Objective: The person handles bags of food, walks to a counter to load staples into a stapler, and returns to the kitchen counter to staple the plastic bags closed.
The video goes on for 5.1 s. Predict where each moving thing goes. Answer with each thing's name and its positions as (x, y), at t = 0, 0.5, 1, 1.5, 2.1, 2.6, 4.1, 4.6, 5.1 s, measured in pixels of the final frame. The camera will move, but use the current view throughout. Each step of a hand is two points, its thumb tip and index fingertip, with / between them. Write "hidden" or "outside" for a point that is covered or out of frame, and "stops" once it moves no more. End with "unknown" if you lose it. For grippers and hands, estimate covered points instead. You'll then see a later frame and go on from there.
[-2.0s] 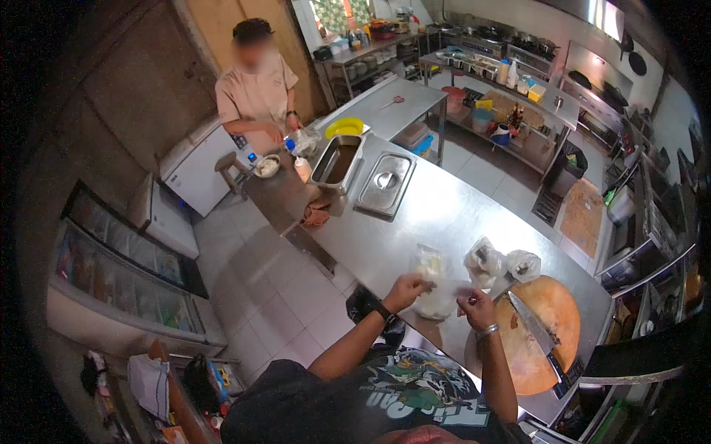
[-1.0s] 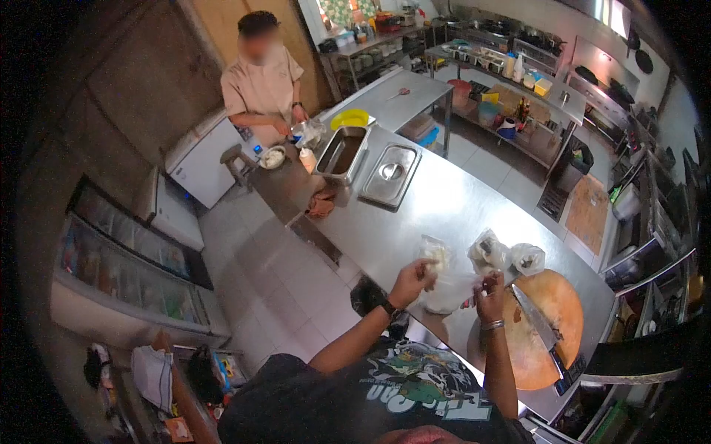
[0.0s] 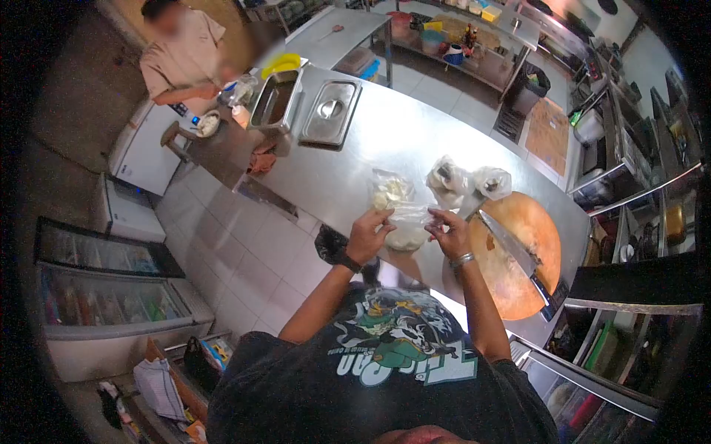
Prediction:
clear plastic bag of pale food: (407, 230) (408, 234) (406, 240) (403, 241) (407, 237) (405, 235) (404, 251) (405, 257) (409, 265)
small red stapler: (435, 222) (437, 215) (433, 216) (432, 219) (433, 215) (437, 215) (411, 219) (416, 226) (421, 231)
left hand: (393, 226)/(394, 212) (390, 216)/(390, 214) (399, 241)/(395, 223) (396, 233)/(391, 225) (398, 233)/(394, 227) (397, 228)/(395, 228) (408, 237)/(403, 231) (410, 249)/(404, 241) (412, 257)/(406, 246)
right hand: (427, 229)/(430, 212) (428, 222)/(431, 220) (423, 228)/(424, 222) (424, 230)/(427, 225) (424, 221)/(426, 225) (433, 217)/(435, 213) (408, 207)/(415, 216) (405, 215)/(412, 223) (407, 221)/(414, 230)

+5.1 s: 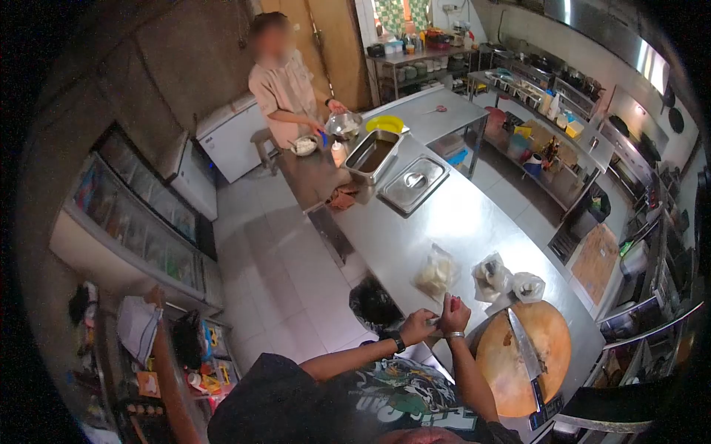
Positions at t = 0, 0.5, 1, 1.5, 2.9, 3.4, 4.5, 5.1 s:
clear plastic bag of pale food: (433, 330) (437, 323) (436, 312) (443, 313) (406, 247) stops
small red stapler: (454, 304) (486, 301) (481, 323) (472, 308) (465, 303) stops
left hand: (437, 327)/(435, 317) (440, 316)/(437, 312) (438, 301)/(430, 296) (437, 302)/(434, 300) (434, 224)/(431, 202) (427, 245)/(425, 226) (425, 252)/(426, 233) (426, 250)/(429, 233)
right hand: (446, 295)/(448, 306) (484, 288)/(470, 293) (470, 329)/(486, 314) (463, 314)/(476, 303) (462, 306)/(474, 300) stops

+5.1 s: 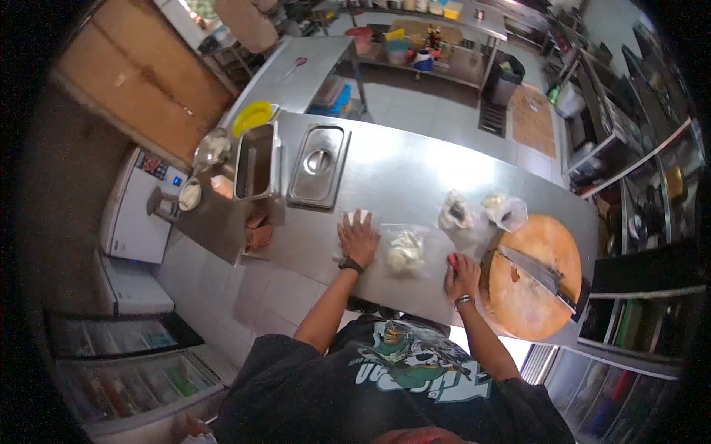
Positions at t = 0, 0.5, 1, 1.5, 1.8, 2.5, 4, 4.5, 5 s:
clear plastic bag of pale food: (457, 212) (464, 211) (448, 232) (430, 293) (428, 288) (439, 291) (433, 290) (436, 285) (434, 278)
small red stapler: (452, 262) (456, 265) (460, 268) (457, 263) (459, 266) (463, 271) (457, 276) hidden hidden
left hand: (377, 233)/(368, 214) (480, 223)/(466, 212) (448, 229)/(445, 221) (436, 300)/(429, 276) (424, 305)/(418, 279) (426, 310)/(432, 290) (426, 314)/(423, 302) (425, 309)/(426, 302) (433, 302)/(424, 278)
right hand: (453, 268)/(459, 255) (453, 267)/(460, 254) (484, 246)/(482, 236) (445, 288)/(444, 288) (456, 286)/(459, 273) (471, 282)/(476, 281) (455, 304)/(457, 296) (448, 304)/(444, 264) (440, 301)/(427, 288)

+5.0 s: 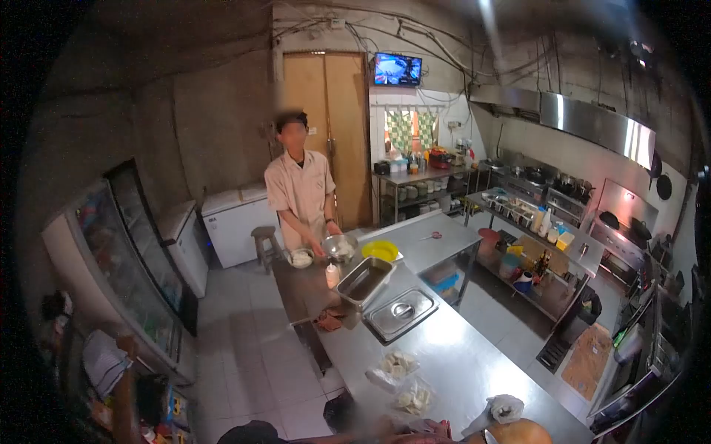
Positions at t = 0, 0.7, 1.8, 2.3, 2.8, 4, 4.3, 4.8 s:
left hand: (412, 430)/(418, 412) (407, 427)/(412, 426) (406, 409)/(404, 402) (406, 421)/(410, 411) (409, 409)/(408, 409) (406, 412)/(407, 412) (408, 423)/(411, 416) (412, 425)/(409, 415)
right hand: (418, 429)/(415, 417) (417, 434)/(423, 422) (437, 422)/(438, 416) (442, 425)/(444, 415) (444, 418)/(443, 422) (439, 421)/(439, 419) (435, 428)/(437, 421) (439, 421)/(442, 423)

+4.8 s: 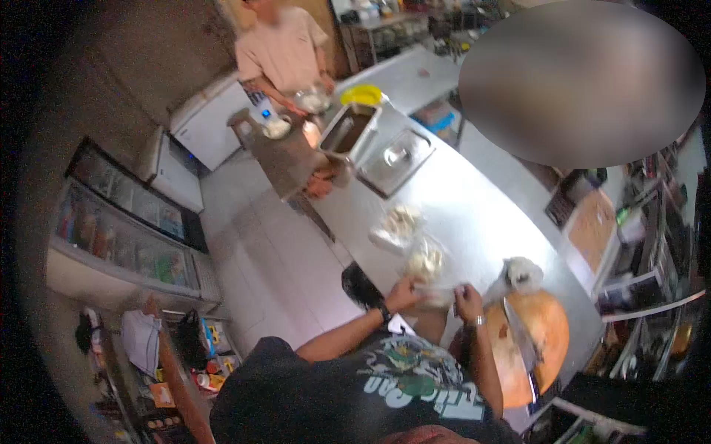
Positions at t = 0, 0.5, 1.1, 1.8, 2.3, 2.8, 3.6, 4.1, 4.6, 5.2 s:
left hand: (428, 296)/(423, 282) (441, 293)/(435, 284) (444, 285)/(434, 274) (442, 285)/(431, 269) (441, 287)/(431, 272) (439, 287)/(429, 274) stops
right hand: (455, 287)/(459, 289) (451, 279)/(458, 283) (451, 273)/(456, 280) (448, 275)/(455, 279) (448, 277)/(454, 279) (449, 277)/(455, 281) (448, 278)/(454, 282) (447, 277)/(454, 280) (447, 277)/(454, 280) (457, 281)/(465, 277)

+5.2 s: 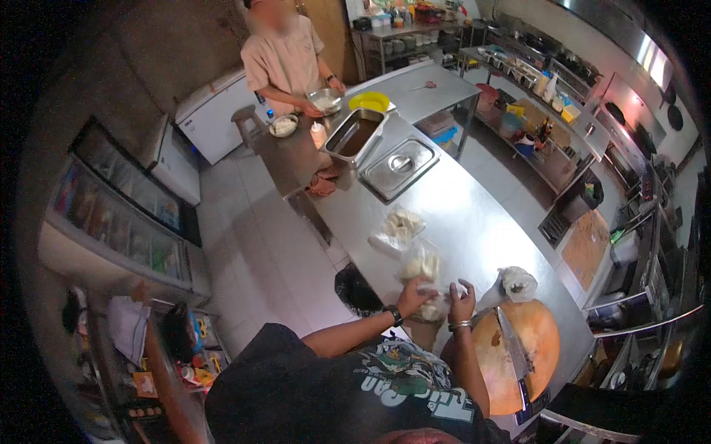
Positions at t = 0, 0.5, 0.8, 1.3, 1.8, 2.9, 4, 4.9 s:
clear plastic bag of pale food: (434, 305) (431, 304) (436, 306) (435, 307) (427, 295) (427, 300) (441, 298) (466, 284)
small red stapler: hidden (454, 315) (454, 315) (454, 315) (452, 301) (454, 278) (471, 290) (474, 311)
left hand: (435, 293)/(430, 282) (429, 291)/(431, 285) (428, 301)/(431, 288) (424, 295)/(421, 293) (418, 280)/(416, 280) (430, 294)/(428, 290) (455, 295)/(458, 278) (467, 309)/(468, 299)
right hand: (453, 287)/(461, 284) (457, 294)/(458, 292) (454, 307)/(454, 296) (460, 294)/(459, 304) (444, 306)/(461, 295) (448, 267)/(448, 277) (461, 293)/(465, 287) (487, 300)/(478, 291)

